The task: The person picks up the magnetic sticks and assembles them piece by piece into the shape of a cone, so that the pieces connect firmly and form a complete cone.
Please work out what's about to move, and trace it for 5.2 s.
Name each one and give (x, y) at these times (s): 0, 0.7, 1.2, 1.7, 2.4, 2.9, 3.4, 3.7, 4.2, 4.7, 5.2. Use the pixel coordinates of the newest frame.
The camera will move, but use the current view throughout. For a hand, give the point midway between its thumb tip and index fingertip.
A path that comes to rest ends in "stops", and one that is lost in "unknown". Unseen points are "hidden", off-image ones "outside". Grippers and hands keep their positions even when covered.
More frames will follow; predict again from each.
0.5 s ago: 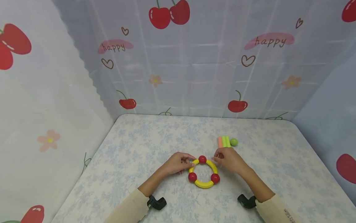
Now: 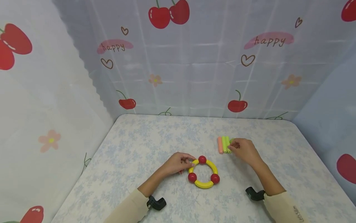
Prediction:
light green magnetic stick: (228, 144) (228, 144) (228, 144) (231, 155) (231, 155) (232, 153) (223, 149) (217, 147) (207, 147) (204, 149) (204, 149)
right hand: (230, 148) (232, 151) (233, 153) (236, 164) (234, 162) (235, 159) (225, 155) (219, 154) (208, 154) (205, 155) (209, 154)

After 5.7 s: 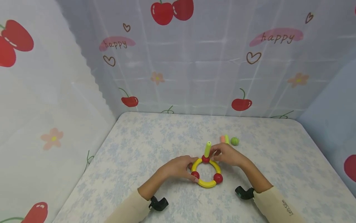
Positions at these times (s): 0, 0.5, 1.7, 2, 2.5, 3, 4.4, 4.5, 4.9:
light green magnetic stick: (207, 149) (211, 150) (223, 165) (221, 169) (220, 173) stops
light green magnetic stick: (227, 139) (227, 139) (227, 139) (227, 139) (227, 139) (227, 139) (229, 152) (229, 155) (230, 156)
left hand: (201, 171) (199, 168) (200, 161) (202, 159) (202, 158) (198, 159) stops
right hand: (211, 158) (213, 160) (226, 172) (225, 178) (224, 177) (231, 151) (234, 161) (234, 163) (232, 161)

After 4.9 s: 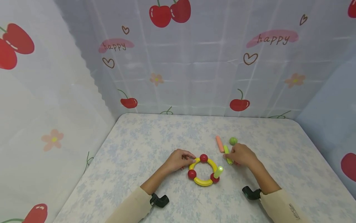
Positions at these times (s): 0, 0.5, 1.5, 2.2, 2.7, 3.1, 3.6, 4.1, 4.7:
light green magnetic stick: (219, 172) (219, 172) (219, 172) (219, 172) (219, 172) (219, 172) (218, 173) (216, 175) (208, 179)
light green magnetic stick: (228, 155) (229, 153) (214, 145) (207, 148) (206, 149) (206, 150) (206, 150) (208, 150) (216, 155)
left hand: (197, 160) (197, 161) (197, 161) (198, 161) (199, 161) (197, 167) (197, 169) (196, 168) (195, 164)
right hand: (230, 160) (230, 157) (215, 149) (208, 153) (209, 153) (211, 155) (210, 157) (211, 157) (219, 164)

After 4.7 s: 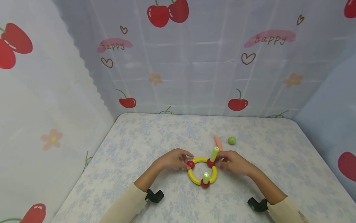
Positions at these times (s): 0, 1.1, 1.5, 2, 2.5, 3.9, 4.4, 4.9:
light green magnetic stick: (206, 178) (193, 169) stops
light green magnetic stick: (214, 154) (220, 167) stops
orange magnetic stick: (218, 142) (218, 142) (218, 142) (218, 142) (218, 143) (214, 140) (210, 141) (207, 146)
left hand: (193, 163) (204, 157) (202, 157) (193, 161) (195, 162) stops
right hand: (217, 163) (222, 173) (221, 174) (223, 152) (221, 143) (215, 140) (211, 143) (208, 148)

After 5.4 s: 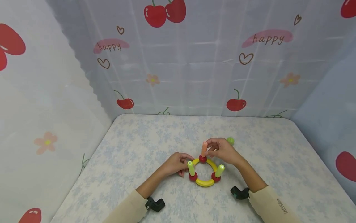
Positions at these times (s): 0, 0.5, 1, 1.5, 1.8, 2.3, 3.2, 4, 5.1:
green magnetic ball: (230, 141) (230, 141) (230, 141) (230, 141) (230, 142) (227, 144) (214, 139) (208, 140) (205, 146)
left hand: (195, 163) (195, 163) (195, 163) (195, 163) (195, 163) (195, 164) (195, 163) (194, 163) (198, 170)
right hand: (206, 150) (214, 145) (229, 138) (232, 139) (231, 142) (227, 143) (215, 139) (209, 140) (207, 146)

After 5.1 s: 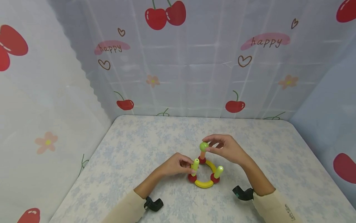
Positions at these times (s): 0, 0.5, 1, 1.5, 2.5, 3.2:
light green magnetic stick: (218, 172) (218, 172) (218, 172) (218, 172) (213, 169) (211, 170)
green magnetic ball: (204, 147) (201, 154) (202, 154) (202, 155) (203, 156) (205, 158)
left hand: (197, 170) (198, 169) (195, 159) (200, 157) (204, 159) (205, 162)
right hand: (206, 146) (204, 153) (213, 146) (224, 170) (212, 168) (209, 168)

